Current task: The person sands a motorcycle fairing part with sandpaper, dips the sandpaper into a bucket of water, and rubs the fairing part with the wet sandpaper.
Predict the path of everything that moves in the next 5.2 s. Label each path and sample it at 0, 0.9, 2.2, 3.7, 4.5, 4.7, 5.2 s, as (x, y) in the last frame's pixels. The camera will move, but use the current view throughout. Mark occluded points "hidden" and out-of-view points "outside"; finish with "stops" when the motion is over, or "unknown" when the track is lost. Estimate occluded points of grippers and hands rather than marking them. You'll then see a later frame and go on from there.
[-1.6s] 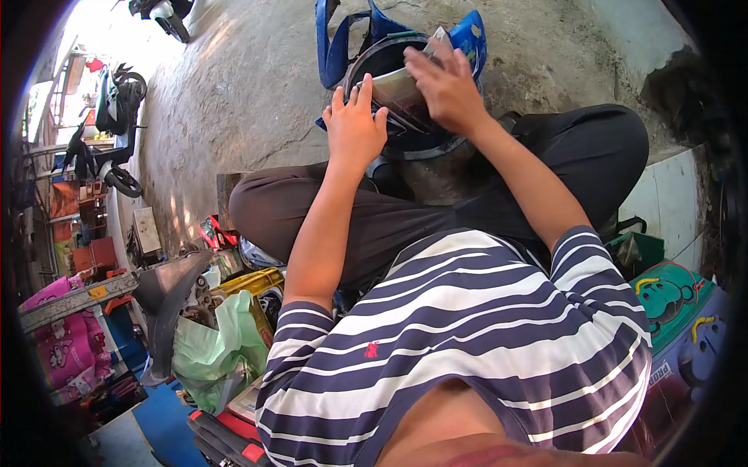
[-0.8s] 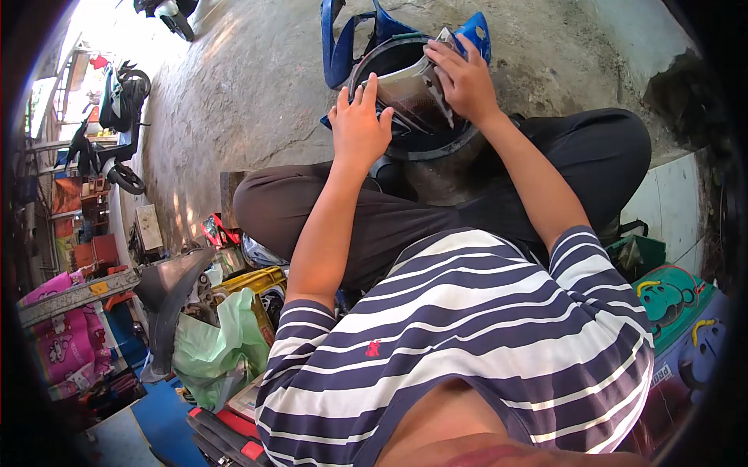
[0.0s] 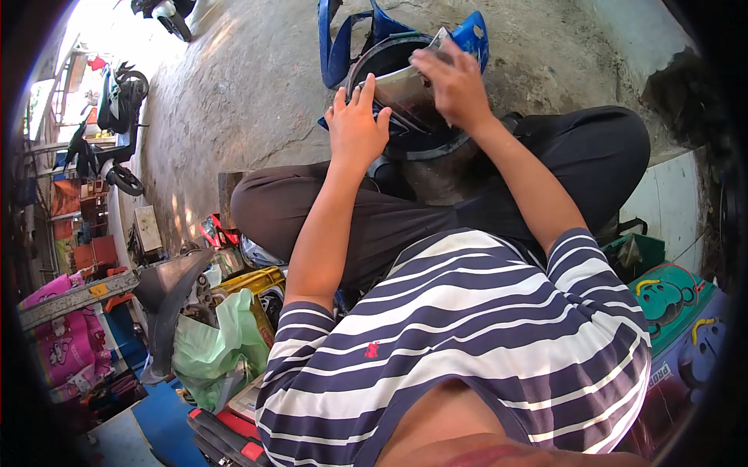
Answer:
small piece of sandpaper: (437, 55) (434, 58) (439, 52) (439, 49) (426, 65) (428, 59) (438, 51)

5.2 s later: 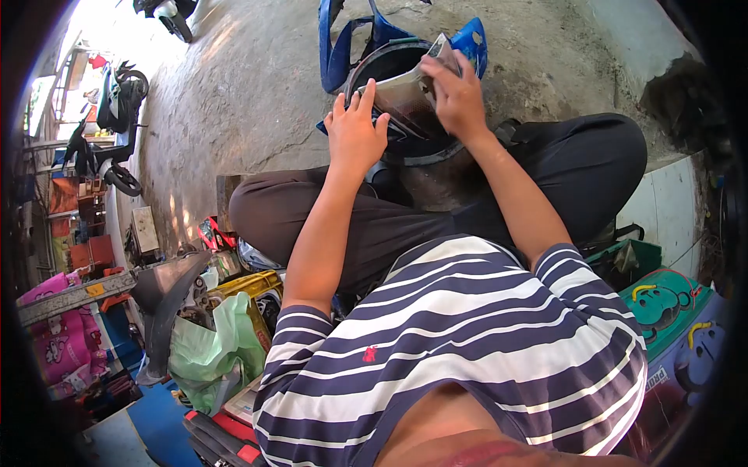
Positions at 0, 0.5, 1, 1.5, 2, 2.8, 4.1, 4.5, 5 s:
small piece of sandpaper: (437, 58) (427, 71) (424, 71) (423, 69) (421, 63) (428, 57) (412, 75) (414, 73) (416, 65)

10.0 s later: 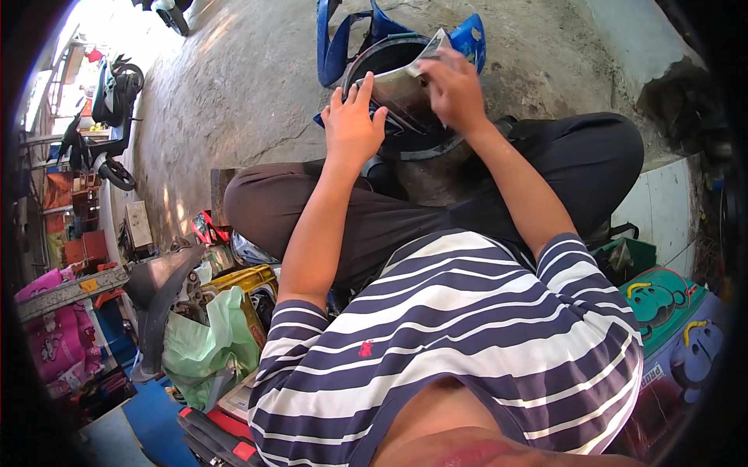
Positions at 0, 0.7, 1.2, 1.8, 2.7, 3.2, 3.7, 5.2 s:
small piece of sandpaper: (415, 68) (429, 56) (413, 72) (409, 75) (408, 76) (427, 57) (416, 68) (427, 56)

